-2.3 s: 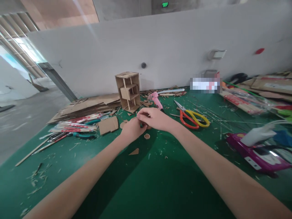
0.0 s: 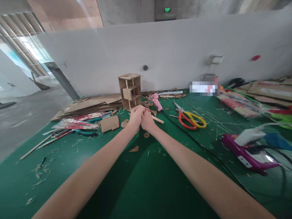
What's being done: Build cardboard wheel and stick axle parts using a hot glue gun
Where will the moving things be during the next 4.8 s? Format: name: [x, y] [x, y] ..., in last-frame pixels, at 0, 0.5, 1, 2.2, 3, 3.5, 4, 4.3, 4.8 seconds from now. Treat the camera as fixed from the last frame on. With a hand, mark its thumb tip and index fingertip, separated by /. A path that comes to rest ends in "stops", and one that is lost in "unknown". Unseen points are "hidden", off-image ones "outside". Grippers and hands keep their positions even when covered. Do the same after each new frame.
large cardboard wheel disc: hidden hidden hidden [142, 108] [143, 115] [146, 115] [148, 115] [147, 116] [147, 118]
right hand: [138, 112]/[139, 116] [148, 111]/[147, 113] [153, 102]/[153, 109] [141, 118]/[141, 123] [144, 111]/[143, 112] [146, 107]/[147, 110] [147, 107]/[148, 109] [148, 107]/[148, 111] [146, 111]/[146, 115]

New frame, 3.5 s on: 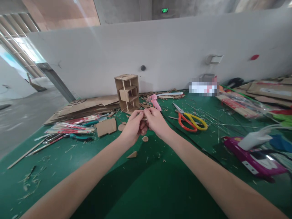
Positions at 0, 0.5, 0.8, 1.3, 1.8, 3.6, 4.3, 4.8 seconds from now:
large cardboard wheel disc: [144, 119] [146, 119] [145, 119] [145, 121] [141, 115] [144, 111] [151, 113] [146, 117]
thin wooden axle stick: hidden hidden hidden hidden hidden [147, 111] [151, 117] [148, 114]
plain large cardboard disc: [122, 127] [122, 127] [122, 127] [122, 127] [122, 127] [124, 126] [143, 128] [144, 129]
left hand: [145, 111]/[145, 115] [148, 112]/[148, 114] [147, 112]/[149, 114] [146, 116]/[147, 118] [139, 113]/[142, 113] [122, 130]/[121, 126] [144, 130]/[144, 125] [146, 134]/[141, 127]
right hand: [144, 110]/[145, 113] [145, 110]/[147, 112] [146, 110]/[146, 114] [144, 114]/[145, 118] [145, 116]/[143, 119] [149, 111]/[148, 114] [152, 106]/[150, 110] [146, 113]/[147, 116]

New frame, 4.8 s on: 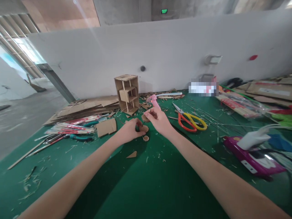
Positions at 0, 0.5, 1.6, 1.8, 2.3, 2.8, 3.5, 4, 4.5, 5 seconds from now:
large cardboard wheel disc: [146, 117] [150, 113] [148, 116] [148, 116] [149, 116] [154, 115] [153, 122] [151, 123] [136, 123] [142, 124]
thin wooden axle stick: [147, 114] [146, 118] [148, 117] [148, 118] [149, 118] [155, 119] [151, 123] [143, 121] [137, 119] [139, 119]
small cardboard disc: [146, 138] [146, 138] [146, 138] [146, 138] [146, 138] [146, 138] [146, 127] [145, 125] [136, 116] [140, 115]
left hand: [145, 133]/[141, 127] [149, 123]/[145, 117] [146, 120]/[141, 118] [146, 120]/[141, 118] [145, 119]/[141, 117] [147, 143]/[146, 138] [150, 130]/[148, 127] [148, 128]/[146, 123] [135, 115]/[135, 113] [139, 116]/[142, 114]
right hand: [145, 113]/[147, 116] [151, 106]/[150, 111] [148, 107]/[151, 115] [148, 107]/[151, 115] [147, 107]/[150, 113] [155, 104]/[153, 110] [154, 107]/[158, 122] [152, 110]/[151, 123] [141, 123]/[138, 119] [142, 119]/[141, 122]

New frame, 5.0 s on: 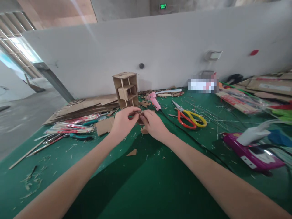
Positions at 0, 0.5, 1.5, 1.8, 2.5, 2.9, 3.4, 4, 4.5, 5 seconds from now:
large cardboard wheel disc: [141, 122] [140, 124] [139, 128] [140, 127] [141, 128] [140, 128] [140, 127] [139, 129] stops
thin wooden axle stick: [138, 117] [140, 118] [139, 122] stops
small cardboard disc: [139, 113] [139, 113] [139, 116] [139, 116] [140, 116] [139, 117] stops
left hand: [138, 114]/[141, 112] [139, 114]/[142, 111] [136, 118]/[138, 115] [137, 119]/[139, 116] [138, 118]/[140, 117] [137, 119]/[139, 118] [137, 119]/[137, 119] [136, 122]/[136, 123] [140, 116]/[138, 117] [140, 118]/[137, 120]

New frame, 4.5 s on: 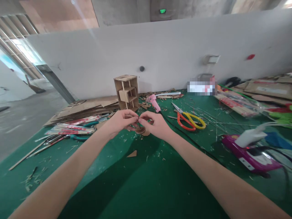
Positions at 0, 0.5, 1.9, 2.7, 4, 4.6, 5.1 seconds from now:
large cardboard wheel disc: [140, 130] [141, 131] [141, 131] [141, 129] hidden hidden [146, 123]
thin wooden axle stick: [139, 125] [140, 126] hidden hidden hidden hidden [146, 119]
left hand: [140, 118]/[139, 119] [141, 120]/[138, 122] [143, 119]/[141, 125] [142, 120]/[137, 125] [138, 118]/[140, 123] [139, 121]/[139, 126] [144, 122]/[146, 117]
right hand: [141, 120]/[139, 122] [140, 119]/[143, 123] [141, 115]/[140, 124] [141, 115]/[141, 123] [141, 118]/[138, 125] [141, 119]/[139, 126] [147, 114]/[147, 122]

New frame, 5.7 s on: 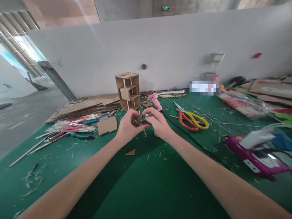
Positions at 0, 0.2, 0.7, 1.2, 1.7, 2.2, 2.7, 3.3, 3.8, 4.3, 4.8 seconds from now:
large cardboard wheel disc: [143, 123] [141, 123] [140, 121] [139, 121] [141, 116] [139, 115] [139, 115] [141, 115] [141, 117] [141, 117] [139, 116]
thin wooden axle stick: [144, 129] [143, 126] [140, 119] [139, 120] [141, 111] [140, 114] [139, 116] [140, 117] [140, 119] [141, 117] [139, 116]
small cardboard disc: [142, 122] [141, 121] [140, 120] [139, 120] [141, 114] [139, 114] [139, 114] [141, 114] [141, 116] [141, 116] [139, 115]
left hand: [146, 127]/[140, 117] [143, 126]/[138, 120] [141, 122]/[138, 121] [138, 121]/[138, 121] [139, 118]/[140, 114] [139, 118]/[139, 114] [140, 118]/[139, 108] [139, 119]/[141, 114] [137, 121]/[140, 117] [137, 121]/[141, 117] [136, 120]/[136, 116]
right hand: [146, 118]/[144, 116] [145, 123]/[142, 119] [143, 123]/[142, 120] [142, 123]/[141, 121] [144, 118]/[140, 115] [142, 118]/[141, 114] [141, 117]/[142, 112] [145, 119]/[140, 114] [144, 120]/[140, 116] [145, 121]/[140, 117] [145, 118]/[142, 118]

